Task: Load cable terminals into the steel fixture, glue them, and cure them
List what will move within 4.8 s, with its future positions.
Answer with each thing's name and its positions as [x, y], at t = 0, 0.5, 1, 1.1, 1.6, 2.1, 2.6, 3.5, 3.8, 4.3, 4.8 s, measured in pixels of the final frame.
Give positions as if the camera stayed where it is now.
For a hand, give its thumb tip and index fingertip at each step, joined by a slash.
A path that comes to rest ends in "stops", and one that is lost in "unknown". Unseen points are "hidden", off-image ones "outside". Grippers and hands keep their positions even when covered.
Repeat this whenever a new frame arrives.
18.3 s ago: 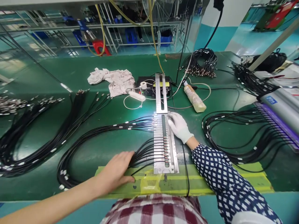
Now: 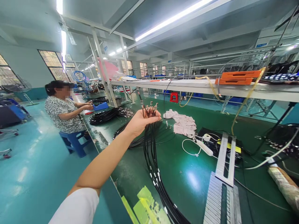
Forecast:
black cable bundle with terminals: [155, 177] [162, 185] [138, 174] [147, 182] [151, 157] [152, 159] [161, 158] [163, 158] [162, 159] [166, 159] [163, 159]
left hand: [160, 118]/[159, 115] [160, 117]/[157, 124] unknown

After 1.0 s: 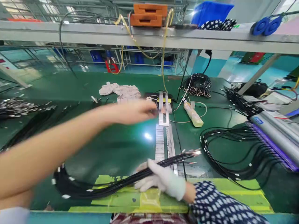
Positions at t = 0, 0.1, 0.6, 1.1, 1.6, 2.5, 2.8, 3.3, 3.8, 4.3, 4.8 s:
black cable bundle with terminals: [63, 182] [81, 179] [90, 147] [90, 148] [103, 140] [106, 139] [105, 140] [110, 138] [106, 140] [102, 143] [101, 143]
right hand: [151, 157]/[139, 172] [142, 159]/[129, 179] [170, 126]/[168, 124] [174, 135]/[172, 130] [174, 135]/[172, 132] [172, 136]/[170, 133] stops

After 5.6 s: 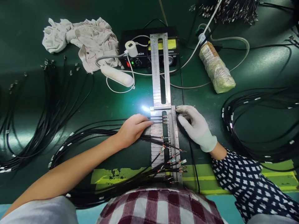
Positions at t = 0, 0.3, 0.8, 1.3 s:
black cable bundle with terminals: [57, 156] [56, 158] [43, 170] outside
left hand: [146, 125]/[154, 123] [144, 127]/[153, 123] [145, 124]/[147, 126] [127, 151]/[131, 154]
right hand: [179, 116]/[176, 112] [179, 116]/[175, 112] [181, 117]/[176, 114] [159, 167]/[158, 160]

